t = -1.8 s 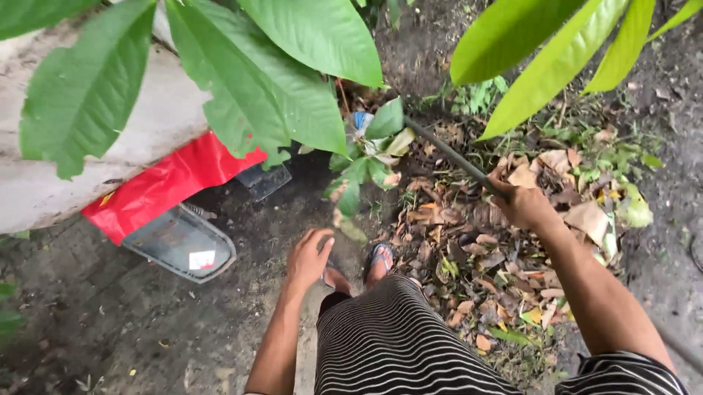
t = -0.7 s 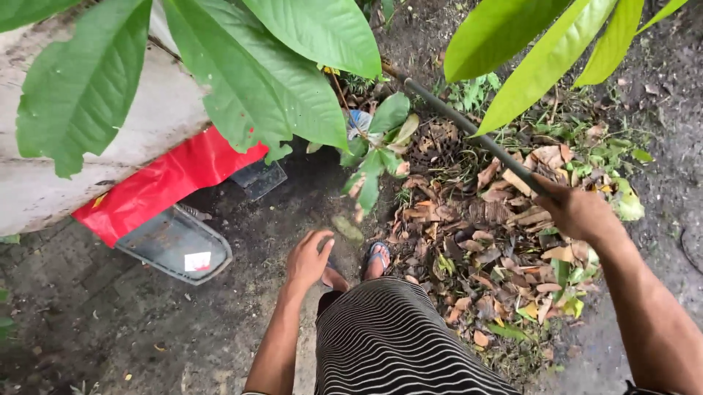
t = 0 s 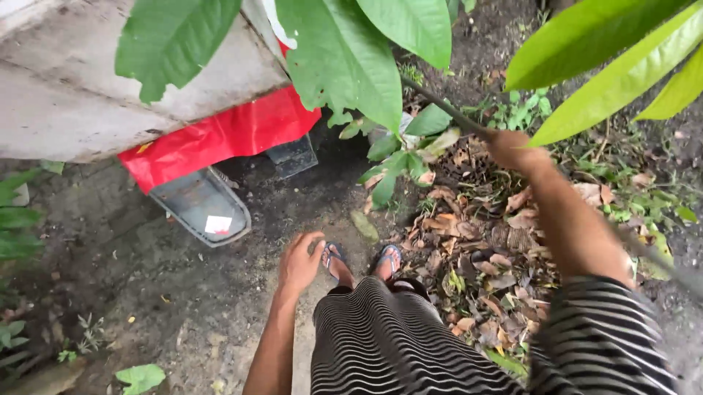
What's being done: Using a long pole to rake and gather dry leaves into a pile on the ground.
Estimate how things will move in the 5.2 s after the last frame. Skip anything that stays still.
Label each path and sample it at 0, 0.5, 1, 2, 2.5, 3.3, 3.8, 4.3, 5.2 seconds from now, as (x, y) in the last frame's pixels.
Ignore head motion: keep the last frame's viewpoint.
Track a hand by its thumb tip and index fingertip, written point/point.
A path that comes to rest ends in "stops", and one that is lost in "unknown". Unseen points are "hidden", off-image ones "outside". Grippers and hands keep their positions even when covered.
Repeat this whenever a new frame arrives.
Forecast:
long dark pole rake with orange tip: (500, 143) (549, 205) (497, 235) (381, 229) (400, 238) (396, 185) (411, 276) (400, 279) (413, 289)
left hand: (325, 241)/(327, 234) (358, 228)/(361, 220) (374, 232)/(377, 224) (249, 239)/(256, 233) (282, 228)/(288, 222) (270, 244)/(275, 237) (302, 237)/(308, 229) (364, 262)/(382, 247) (387, 247)/(395, 247)
right hand: (493, 151)/(483, 140) (596, 267)/(589, 239) (526, 283)/(522, 258) (388, 265)/(395, 244) (422, 312)/(429, 287) (403, 218)/(399, 190) (441, 353)/(445, 321) (459, 375)/(437, 331) (450, 350)/(448, 345)

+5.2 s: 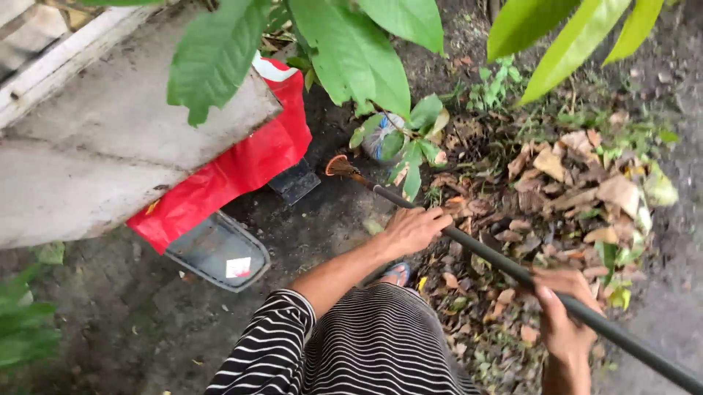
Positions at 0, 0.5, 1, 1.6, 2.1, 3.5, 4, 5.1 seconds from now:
long dark pole rake with orange tip: (478, 248) (471, 222) (416, 197) (439, 171) (455, 155) (457, 170) (440, 169) (445, 98)
small clump of dry brown leaves: hidden (339, 152) (339, 152) (332, 135) (319, 99) (319, 99) (317, 98) hidden
left hand: (435, 222)/(443, 219) (410, 177)/(420, 179) (385, 146)/(396, 138) (404, 168)/(412, 161) (416, 140)/(419, 134) (412, 146)/(415, 126) (394, 150)/(397, 141) (411, 105)/(412, 94)
right hand: (539, 287)/(535, 285) (525, 282)/(519, 271) (394, 171)/(395, 168) (434, 168)/(435, 174) (452, 162)/(455, 171) (429, 141)/(432, 148) (417, 140)/(415, 151) (424, 67)/(432, 79)

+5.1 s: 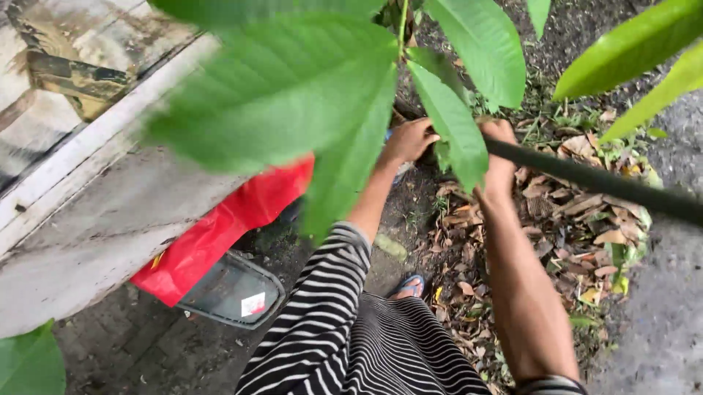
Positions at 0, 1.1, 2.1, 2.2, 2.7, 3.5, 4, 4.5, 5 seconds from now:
long dark pole rake with orange tip: (489, 146) (470, 222) (501, 286) (510, 290) (415, 288) outside (466, 381) outside (516, 394)
small clump of dry brown leaves: hidden (352, 186) (386, 238) (393, 240) (393, 217) (380, 258) (388, 263) (426, 326) (407, 313)
left hand: (438, 142)/(438, 130) (411, 196)/(409, 189) (457, 268)/(467, 263) (463, 272)/(477, 266) (387, 238)/(399, 238) (433, 348)/(436, 361) (433, 334)/(441, 343) (499, 374)/(514, 386) (459, 334)/(463, 330)
right hand: (483, 129)/(493, 142) (454, 215)/(464, 225) (538, 329)/(533, 319) (555, 342)/(550, 330) (412, 310)/(414, 303) outside outside outside outside

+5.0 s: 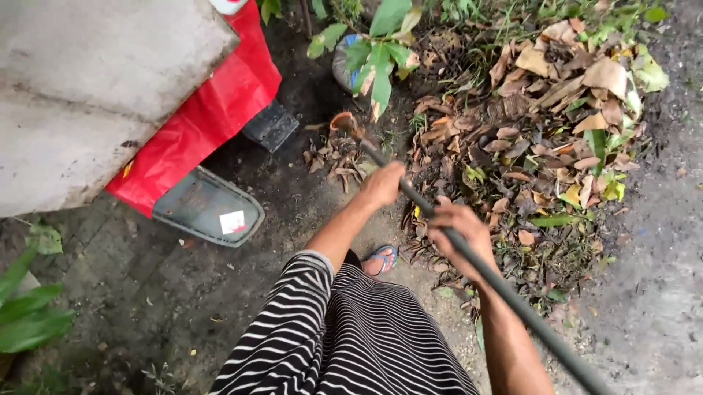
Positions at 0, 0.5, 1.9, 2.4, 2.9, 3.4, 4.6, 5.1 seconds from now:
long dark pole rake with orange tip: (439, 222) (436, 194) (496, 192) (468, 179) (538, 193) (572, 190) (571, 191) (559, 204)
small clump of dry brown leaves: (336, 160) (323, 139) (367, 166) (372, 158) (401, 166) (393, 171) (409, 171) (417, 166)
left hand: (397, 187)/(399, 182) (401, 178)/(409, 174) (464, 191)/(463, 186) (415, 168)/(410, 154) (501, 196)/(502, 191) (549, 199)/(546, 184) (384, 206)/(377, 202) (418, 202)/(414, 194)
right hand: (433, 224)/(433, 221) (442, 209)/(440, 205) (544, 216)/(538, 215) (461, 183)/(460, 184) (599, 212)/(595, 212) outside (650, 182)/(645, 192) unknown

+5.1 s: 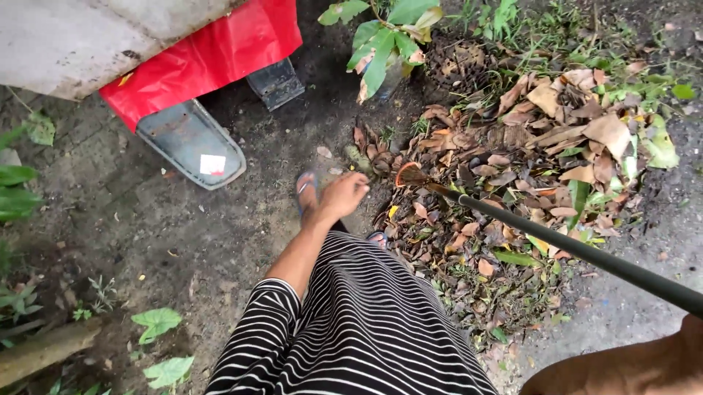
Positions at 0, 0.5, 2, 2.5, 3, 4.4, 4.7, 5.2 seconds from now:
long dark pole rake with orange tip: (486, 226) (469, 233) (366, 321) (410, 289) (487, 314) (540, 340) (541, 323) (531, 336)
small clump of dry brown leaves: (377, 157) (350, 166) (350, 177) (350, 177) (346, 196) (363, 217) (350, 227) (317, 225)
left hand: (367, 190)/(367, 184) (403, 218)/(409, 214) (336, 287)/(340, 251) (342, 261)/(344, 256) (420, 285)/(435, 284) (470, 290)/(488, 287) (473, 269)/(482, 269) (462, 283)/(476, 275)

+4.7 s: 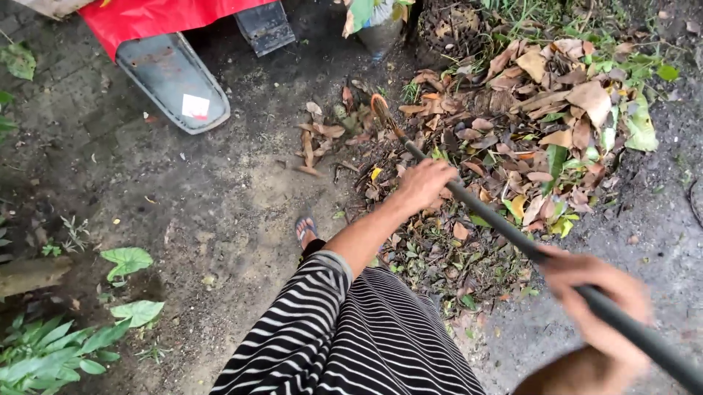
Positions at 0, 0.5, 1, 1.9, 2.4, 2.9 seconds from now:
long dark pole rake with orange tip: (494, 219) (482, 226) (441, 186) (328, 47) outside (329, 141)
small clump of dry brown leaves: (321, 140) (287, 133) (287, 133) (287, 133) (258, 103) (270, 100)
left hand: (438, 187)/(448, 187) (425, 196)/(440, 188) (390, 164)/(397, 157) (319, 112)/(318, 94) (250, 29)/(252, 12) (291, 122)/(309, 122)
right hand: (553, 292)/(546, 287) (578, 305)/(573, 300) (436, 198)/(430, 197) (280, 76)/(278, 34) outside (326, 104)/(316, 83)

